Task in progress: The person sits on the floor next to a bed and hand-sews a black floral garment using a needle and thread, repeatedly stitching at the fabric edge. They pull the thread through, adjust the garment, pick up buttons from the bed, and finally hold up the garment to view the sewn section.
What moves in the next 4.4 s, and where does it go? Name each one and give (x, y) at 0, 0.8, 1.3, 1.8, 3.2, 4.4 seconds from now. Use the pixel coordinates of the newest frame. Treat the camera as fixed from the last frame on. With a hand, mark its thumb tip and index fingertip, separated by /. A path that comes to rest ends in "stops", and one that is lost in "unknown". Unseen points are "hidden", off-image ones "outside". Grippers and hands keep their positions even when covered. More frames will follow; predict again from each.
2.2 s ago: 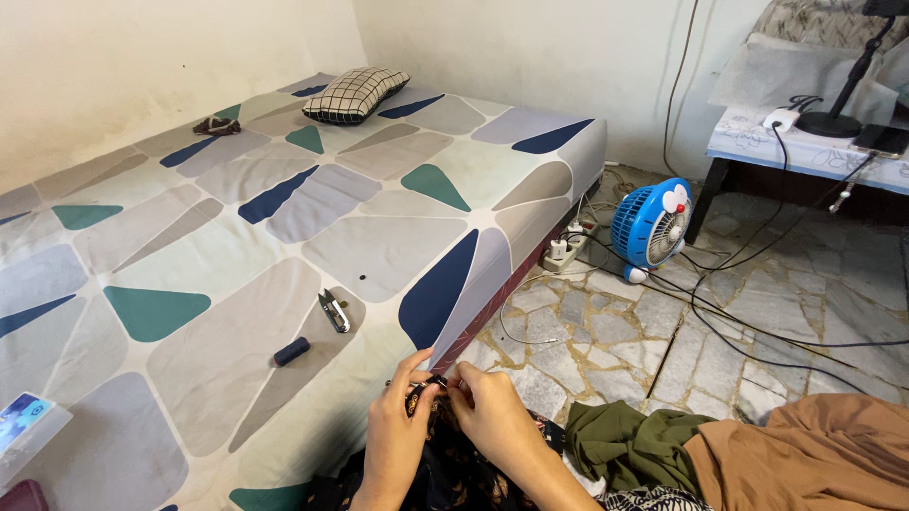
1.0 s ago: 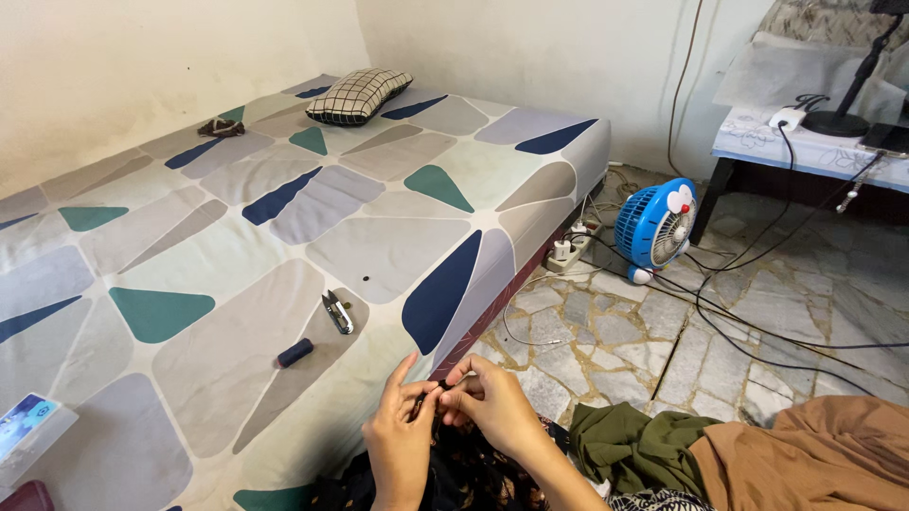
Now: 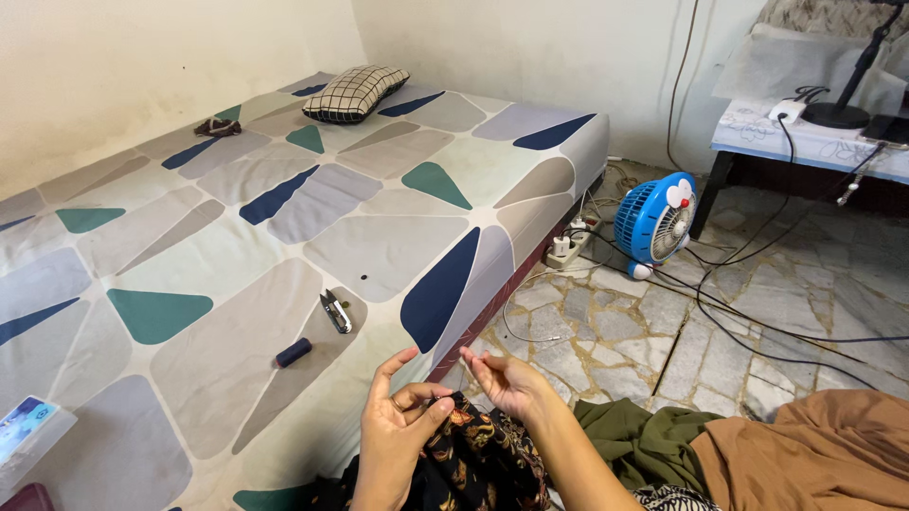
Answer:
black floral garment: (476, 457) (485, 463) (475, 461) (452, 470) (472, 478) (477, 478)
sewing needle with thread: (463, 358) (554, 332) (476, 371) (452, 401) (471, 389) (465, 393)
left hand: (448, 403)/(416, 354) (460, 425)/(454, 376) (439, 397)/(437, 384) (424, 376)/(440, 369) (461, 405)/(451, 371) (459, 413)/(464, 400)
right hand: (481, 348)/(477, 350) (568, 303)/(561, 308) (477, 369)/(479, 380) (460, 411)/(465, 407) (485, 392)/(483, 383) (477, 395)/(474, 383)

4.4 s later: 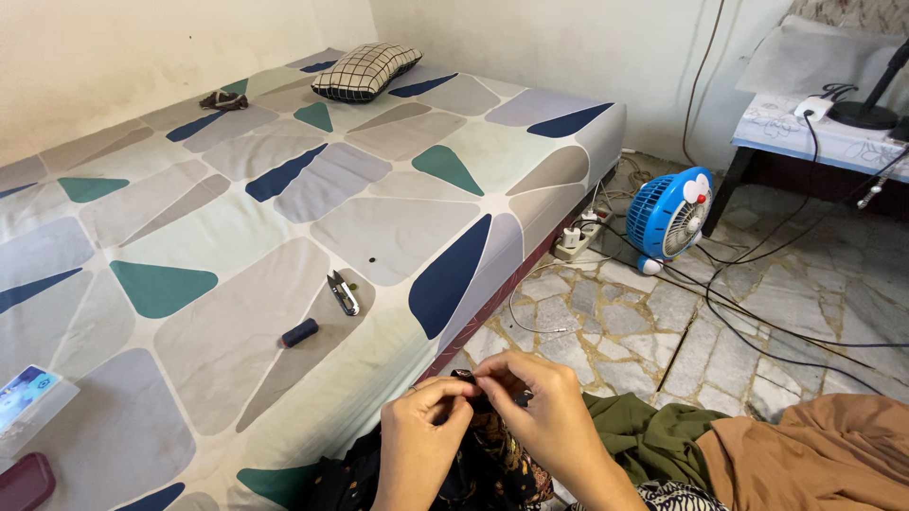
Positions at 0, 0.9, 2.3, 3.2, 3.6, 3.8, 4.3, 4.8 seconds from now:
black floral garment: (480, 466) (475, 456) (462, 474) (473, 466) stops
sewing needle with thread: (473, 380) (457, 388) (457, 389) (486, 380) (488, 389) (489, 386) (487, 385) (511, 381)
left hand: (464, 400)/(470, 388) (451, 387)/(461, 397) (442, 387)/(454, 400) (436, 383)/(444, 394) (434, 384)/(441, 395) (453, 388)/(441, 387) (450, 384)/(432, 368) (447, 379)/(425, 366)
right hand: (485, 383)/(482, 371) (516, 377)/(510, 359) (469, 397)/(467, 387) (500, 367)/(494, 367) (503, 381)/(499, 378) (505, 383)/(501, 379) (505, 383)/(499, 382) (529, 374)/(523, 375)

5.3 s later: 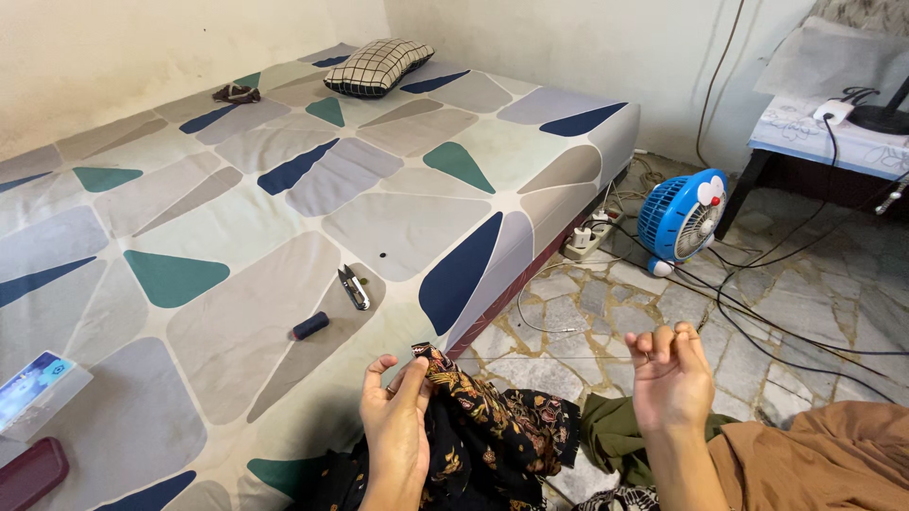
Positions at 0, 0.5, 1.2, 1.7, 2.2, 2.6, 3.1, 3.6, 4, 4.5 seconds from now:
black floral garment: (476, 440) (475, 438) (483, 439) (486, 461) (490, 460) (494, 466) (482, 459) (479, 462) stops
sewing needle with thread: (700, 326) (616, 362) (611, 363) (482, 364) (485, 368) (489, 372) (476, 368) (480, 381) (476, 381) (471, 378)
left hand: (418, 363)/(395, 356) (406, 357)/(384, 354) (433, 361)/(420, 348) (468, 375)/(448, 360) (478, 380)/(470, 373) (483, 387)/(485, 372) (463, 377)/(474, 377) (469, 383)/(479, 392) (460, 379)/(464, 394) (459, 380)/(457, 397)
right hand: (680, 330)/(677, 334) (622, 367)/(620, 374) (619, 357)/(612, 361) (486, 369)/(492, 360) (496, 369)/(497, 376) (496, 372)/(499, 376) (511, 370)/(510, 361) (503, 371)/(498, 365) (503, 373)/(494, 364) (484, 384)/(483, 375)

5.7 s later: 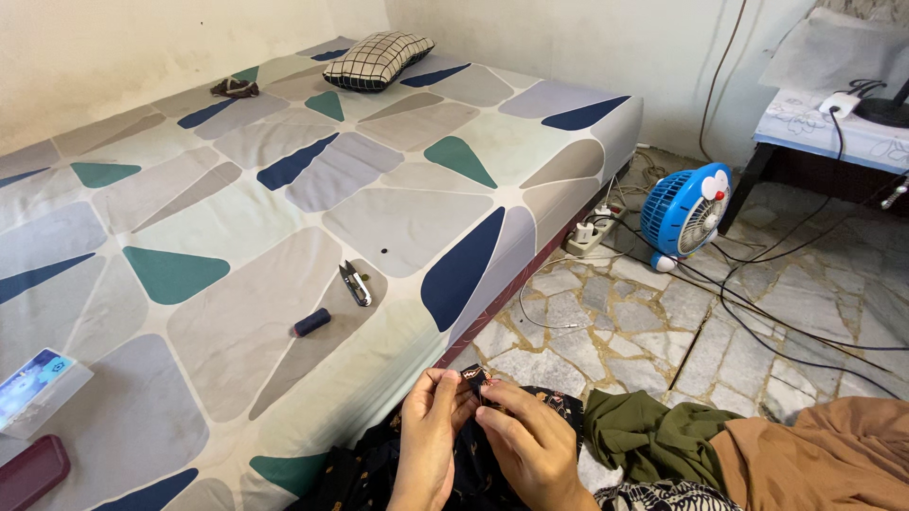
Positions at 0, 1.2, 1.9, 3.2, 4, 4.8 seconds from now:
black floral garment: (476, 466) (477, 465) (490, 431) (482, 415) (435, 415) (424, 406)
left hand: (449, 373)/(460, 381) (472, 387)/(434, 356) (463, 360)/(413, 328) (433, 320)/(408, 313) (328, 374)/(301, 376) (351, 361)/(326, 361)
right hand: (482, 414)/(487, 407) (486, 437)/(491, 430) (488, 495)/(488, 488) unknown

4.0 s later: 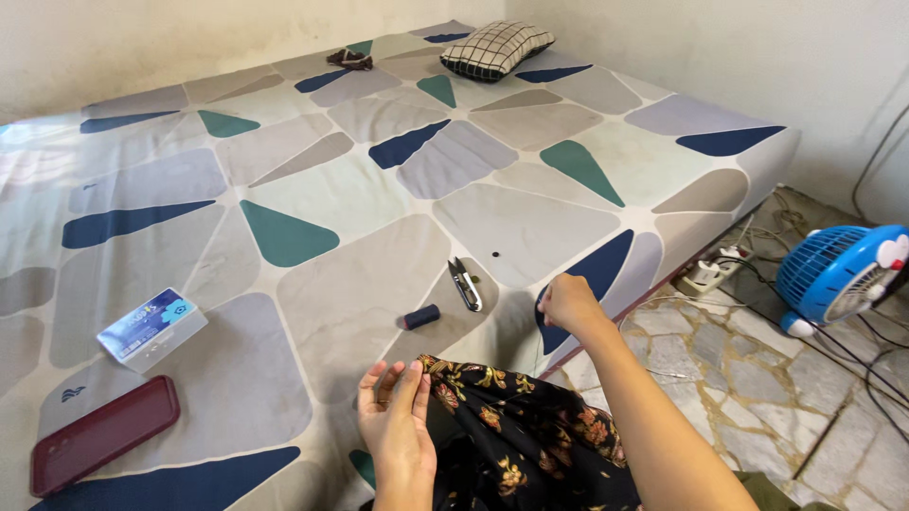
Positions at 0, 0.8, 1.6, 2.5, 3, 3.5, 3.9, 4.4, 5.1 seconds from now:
black floral garment: (518, 440) (498, 403) (556, 453) (585, 508) outside outside outside (547, 459) (571, 484)
sewing needle with thread: hidden hidden (502, 312) (516, 325) (522, 325) (520, 326) (516, 325) (490, 358) (513, 362)
thread snips: (464, 284) (464, 284) (560, 336) (600, 356) (575, 358) (567, 362) (612, 332) (524, 276) (548, 301)
left hand: (415, 369)/(386, 364) (445, 364)/(417, 357) (509, 355)/(507, 338) (527, 339)/(537, 343) (543, 339)/(548, 340) (543, 338)/(548, 340) (526, 341)/(532, 342) (487, 368)/(492, 369) (507, 376)/(525, 377)
right hand: (541, 303)/(542, 306) (497, 273)/(509, 267) (534, 365)/(540, 352) (593, 352)/(596, 363) (577, 367)/(579, 360) (572, 370)/(572, 364) (600, 334)/(598, 335) (527, 279)/(533, 255) (539, 386)/(532, 371)

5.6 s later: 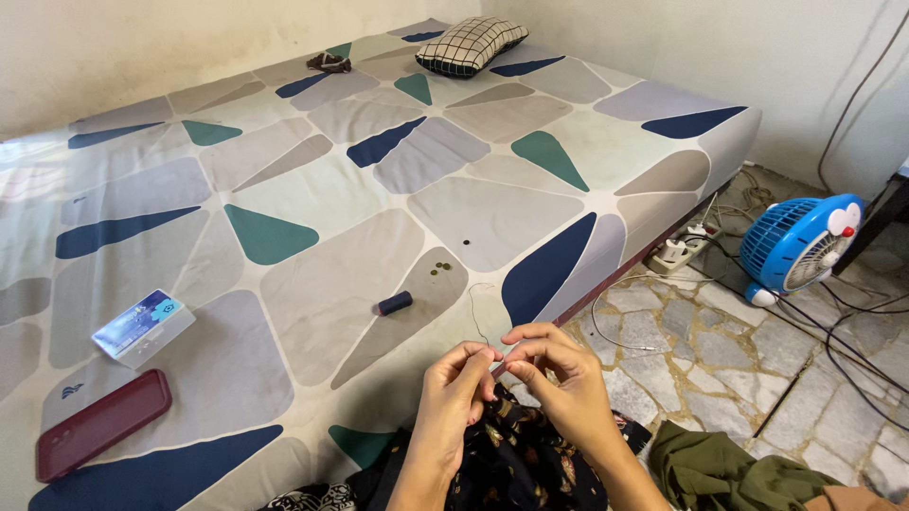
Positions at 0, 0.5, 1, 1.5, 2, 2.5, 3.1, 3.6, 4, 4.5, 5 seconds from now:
left hand: (487, 352)/(500, 363) (486, 351)/(487, 354) (483, 358)/(483, 352) (496, 359)/(495, 350) (494, 359)/(492, 349) (483, 345)/(494, 345) (487, 340)/(494, 334) (498, 348)/(495, 337) (504, 356)/(498, 347) (493, 348)/(484, 341) (503, 353)/(498, 345)
right hand: (511, 364)/(508, 361) (507, 344)/(503, 348) (498, 344)/(497, 326) (507, 351)/(503, 349) (506, 350)/(501, 346) (538, 338)/(538, 333) (522, 348)/(515, 347) (512, 345)/(513, 330) (513, 349)/(516, 339) (516, 336)/(510, 347) (514, 338)/(506, 348)

